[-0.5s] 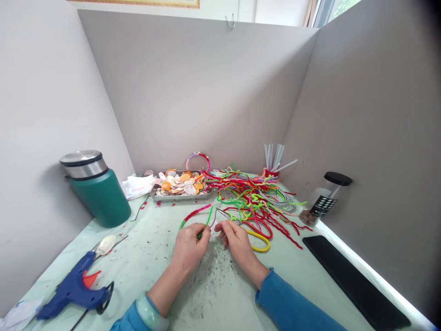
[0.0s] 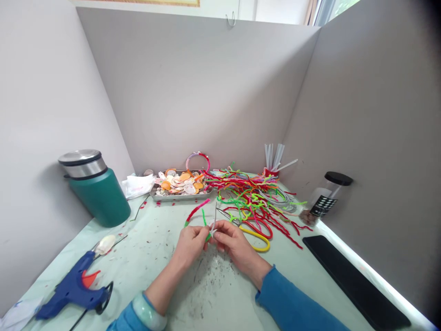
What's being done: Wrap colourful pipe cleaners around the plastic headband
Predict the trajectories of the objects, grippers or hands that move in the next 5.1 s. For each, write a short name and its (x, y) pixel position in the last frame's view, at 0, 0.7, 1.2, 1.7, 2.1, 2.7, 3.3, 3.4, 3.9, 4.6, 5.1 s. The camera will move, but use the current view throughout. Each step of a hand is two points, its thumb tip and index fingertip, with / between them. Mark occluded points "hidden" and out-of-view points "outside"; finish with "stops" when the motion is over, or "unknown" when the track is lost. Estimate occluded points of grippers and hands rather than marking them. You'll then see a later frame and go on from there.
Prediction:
green pipe cleaner: (205, 223) (210, 227) (213, 230) (214, 232) (205, 222) (207, 236) (211, 229) (213, 230) (213, 229) (204, 224) (208, 242)
left hand: (209, 225)/(211, 245) (211, 228)/(211, 234) (207, 230)/(211, 232) (211, 233)/(212, 239) (209, 226)/(208, 243) (208, 228)/(207, 242) (208, 230)/(212, 229) (206, 231)/(211, 230) (207, 233)/(211, 232) (208, 227)/(207, 241) (211, 230)/(212, 247)
right hand: (215, 236)/(211, 229) (216, 232)/(215, 237) (218, 232)/(214, 235) (217, 231)/(216, 230) (217, 230)/(212, 232) (213, 236)/(208, 239) (218, 233)/(214, 235) (218, 232)/(215, 234) (218, 230)/(217, 232) (216, 230)/(211, 229) (213, 236)/(207, 230)

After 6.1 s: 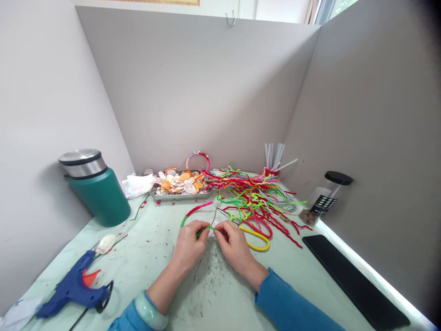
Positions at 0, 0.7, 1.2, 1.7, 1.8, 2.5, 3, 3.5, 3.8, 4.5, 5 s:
headband wrapped in red and green: (187, 215) (188, 216) (190, 216) (192, 215) (192, 215) (189, 215) (189, 214) (190, 216) (191, 215) (195, 216) (197, 216)
green pipe cleaner: (210, 228) (207, 236) (206, 226) (208, 241) (208, 240) (209, 231) (210, 229) (211, 232) (211, 231) (211, 231) (205, 235)
left hand: (207, 230)/(212, 229) (212, 234)/(213, 238) (211, 227)/(207, 243) (213, 228)/(209, 243) (213, 228)/(209, 242) (210, 232)/(214, 235) (210, 229)/(212, 233) (211, 233)/(214, 236) (210, 232)/(213, 236) (213, 231)/(216, 236) (213, 233)/(219, 234)

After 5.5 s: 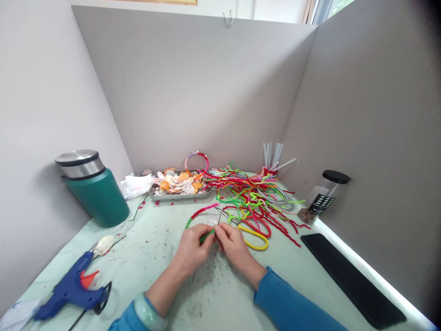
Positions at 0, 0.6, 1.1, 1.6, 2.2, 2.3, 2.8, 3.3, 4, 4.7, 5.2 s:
headband wrapped in red and green: (193, 216) (194, 216) (197, 215) (194, 217) (191, 215) (191, 215) (188, 213) (188, 212) (203, 191) (198, 192) (191, 218)
green pipe cleaner: (206, 235) (199, 238) (203, 236) (210, 231) (205, 238) (203, 240) (204, 237) (204, 238) (209, 221) (201, 225) (185, 225)
left hand: (214, 233)/(218, 237) (213, 228)/(212, 241) (212, 231)/(213, 226) (212, 232)/(218, 224) (213, 234)/(213, 238) (214, 233)/(213, 238) (213, 234)/(213, 240) (211, 233)/(212, 240) (202, 218)/(196, 209) (215, 227)/(213, 228) (205, 224)/(203, 226)
right hand: (215, 227)/(218, 240) (216, 227)/(217, 235) (220, 222)/(221, 231) (219, 221)/(221, 231) (215, 225)/(218, 232) (215, 226)/(217, 232) (213, 227)/(215, 234) (215, 225)/(214, 233) (227, 216)/(227, 225) (226, 215)/(225, 222) (219, 226)/(215, 231)

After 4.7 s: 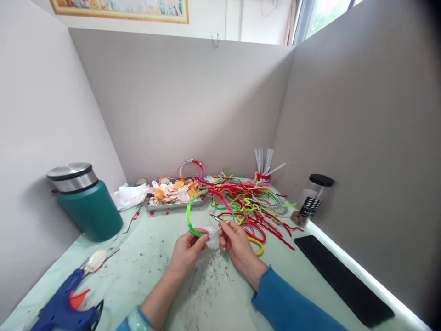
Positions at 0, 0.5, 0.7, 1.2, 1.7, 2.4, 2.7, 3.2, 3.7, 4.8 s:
headband wrapped in red and green: (193, 200) (186, 227) (182, 226) (188, 201) (194, 198) (185, 222) (183, 222) (178, 224) (176, 224) (171, 230)
green pipe cleaner: (196, 234) (180, 234) (177, 234) (194, 235) (193, 225) (197, 233) (199, 236) (202, 241) hidden (178, 251)
left hand: (210, 235)/(208, 235) (201, 232)/(199, 235) (197, 234)/(196, 236) (211, 237)/(204, 231) (206, 238)/(210, 235) (206, 242)/(209, 246) (204, 241)/(207, 244) (204, 242)/(205, 241) (202, 241)/(201, 247) (205, 254)/(210, 248)
right hand: (221, 222)/(220, 229) (215, 234)/(210, 239) (212, 240)/(207, 244) (222, 222)/(219, 228) (225, 220)/(223, 227) (221, 226)/(220, 219) (218, 231)/(214, 229) (216, 236)/(210, 236) (225, 232)/(220, 230) (274, 205)/(274, 208)

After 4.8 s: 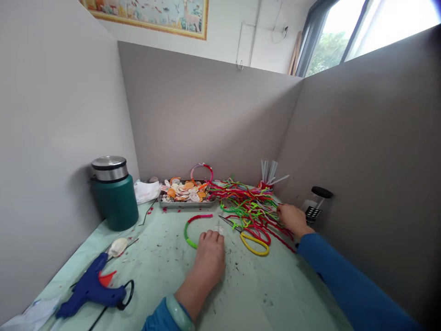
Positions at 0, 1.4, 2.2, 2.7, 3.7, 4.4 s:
pale pink pipe cleaner: hidden (255, 186) (231, 213) (231, 215) (231, 228) (224, 217)
left hand: (220, 248)/(223, 244) (222, 243)/(228, 241) (229, 233)/(228, 237) (227, 234)/(226, 241) (231, 234)/(230, 241) (227, 230)/(223, 236)
right hand: (278, 211)/(278, 214) (271, 201)/(273, 205) (232, 223)/(230, 226) (228, 232)/(226, 233) (230, 230)/(231, 234) (240, 226)/(242, 234)

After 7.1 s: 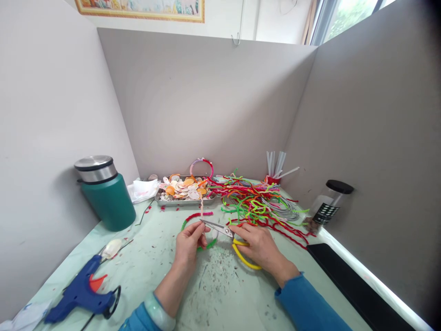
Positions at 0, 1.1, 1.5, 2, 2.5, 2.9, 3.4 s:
pale pink pipe cleaner: (202, 209) (243, 219) (250, 241) (216, 268) (227, 247) (226, 245) (232, 231)
scissors with red and yellow handles: (234, 236) (255, 226) stops
left hand: (207, 224)/(207, 225) (235, 249)/(233, 258) (243, 267)/(239, 276) (234, 243)/(232, 252) (234, 245)/(235, 255) (232, 243)/(233, 252) (229, 239)/(231, 248)
right hand: (240, 242)/(230, 228) (240, 221)/(237, 229) (261, 212)/(258, 218) (236, 226)/(235, 231) (241, 222)/(242, 228) (235, 226)/(233, 234) (238, 224)/(236, 230)

